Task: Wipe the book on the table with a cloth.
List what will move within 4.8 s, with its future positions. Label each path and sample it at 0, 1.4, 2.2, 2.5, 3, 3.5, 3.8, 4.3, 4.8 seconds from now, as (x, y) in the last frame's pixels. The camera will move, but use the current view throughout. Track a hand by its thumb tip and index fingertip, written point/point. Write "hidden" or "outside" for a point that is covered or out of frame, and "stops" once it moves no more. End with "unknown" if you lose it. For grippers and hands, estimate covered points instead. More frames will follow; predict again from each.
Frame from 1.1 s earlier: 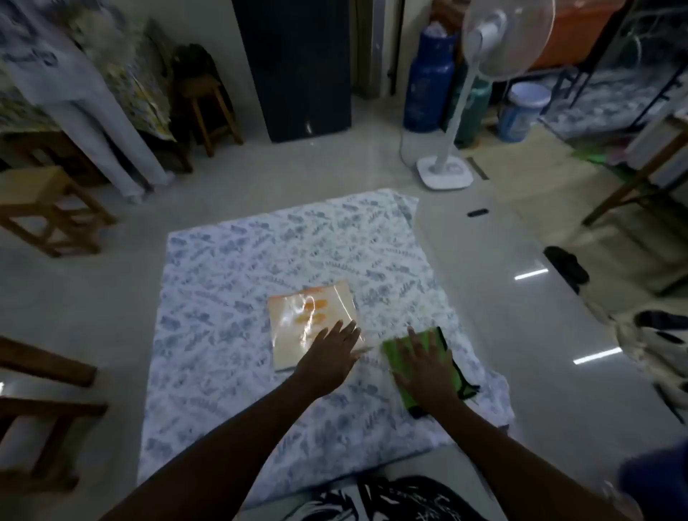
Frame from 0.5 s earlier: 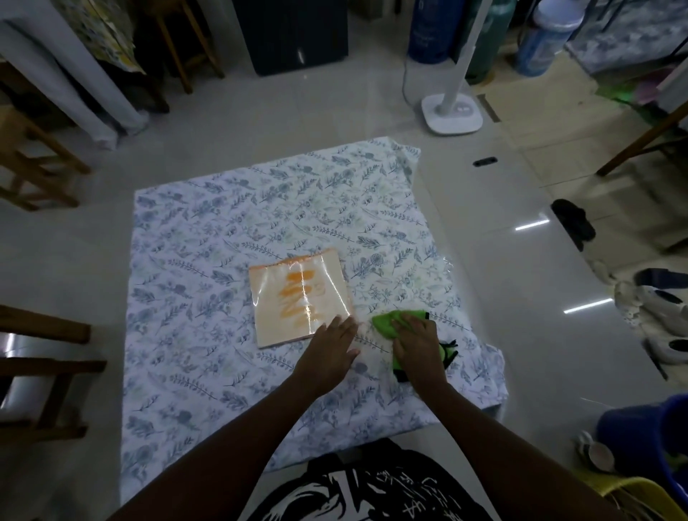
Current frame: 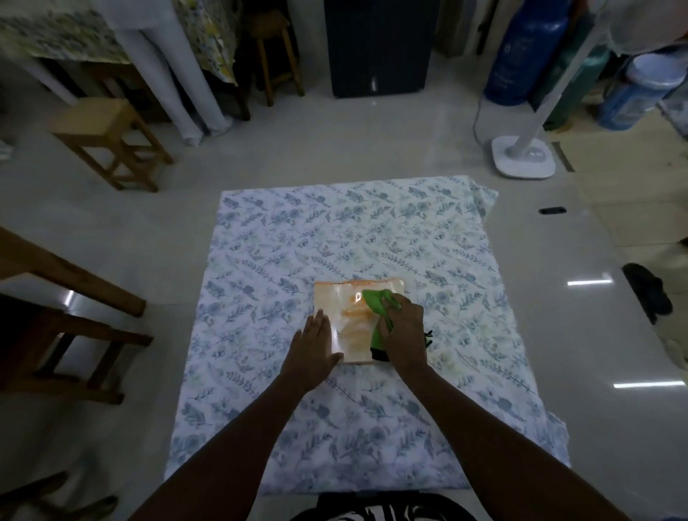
green cloth with black trim: (392, 322) (368, 311) (356, 328) (352, 321) (352, 315) (382, 334) (388, 319) (356, 316) (357, 312)
left hand: (342, 353)/(325, 317) (336, 363)/(322, 318) stops
right hand: (382, 321)/(386, 302) (343, 308)/(346, 286) (332, 331)/(336, 305) (327, 317)/(332, 292) (327, 317)/(334, 292) (357, 326)/(369, 302) (365, 308)/(377, 286) (332, 314)/(336, 288) (332, 314)/(337, 289)

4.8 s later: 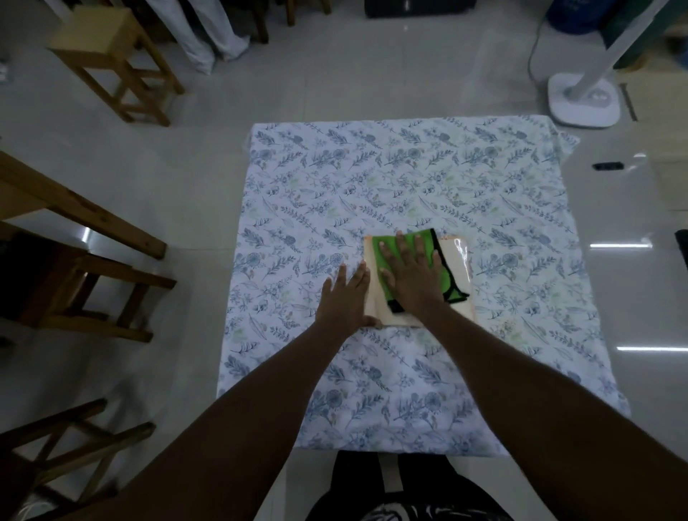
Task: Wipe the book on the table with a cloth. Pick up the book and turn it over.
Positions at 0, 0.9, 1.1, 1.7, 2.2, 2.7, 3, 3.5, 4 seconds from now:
green cloth with black trim: (414, 270) (479, 331) (533, 365) (547, 371) (535, 372) stops
glossy cream and orange book: (417, 280) (417, 280) (417, 280) (417, 280) (417, 280) (418, 284) (429, 266) (434, 270) (428, 206)
left hand: (382, 325)/(364, 267) (420, 349)/(401, 299) (449, 370)/(437, 321) (469, 363)/(457, 318) (387, 281)/(359, 263) (367, 269)/(364, 270) (373, 233)/(370, 235) (375, 226)/(369, 265) (365, 143)/(371, 167)
right hand: (383, 270)/(388, 242) (467, 322)/(462, 304) (527, 356)/(516, 331) (498, 359)/(516, 327) (459, 273)/(469, 273) (467, 260)/(466, 273) (511, 228)/(481, 235) (513, 226)/(496, 264) (523, 139)/(496, 188)

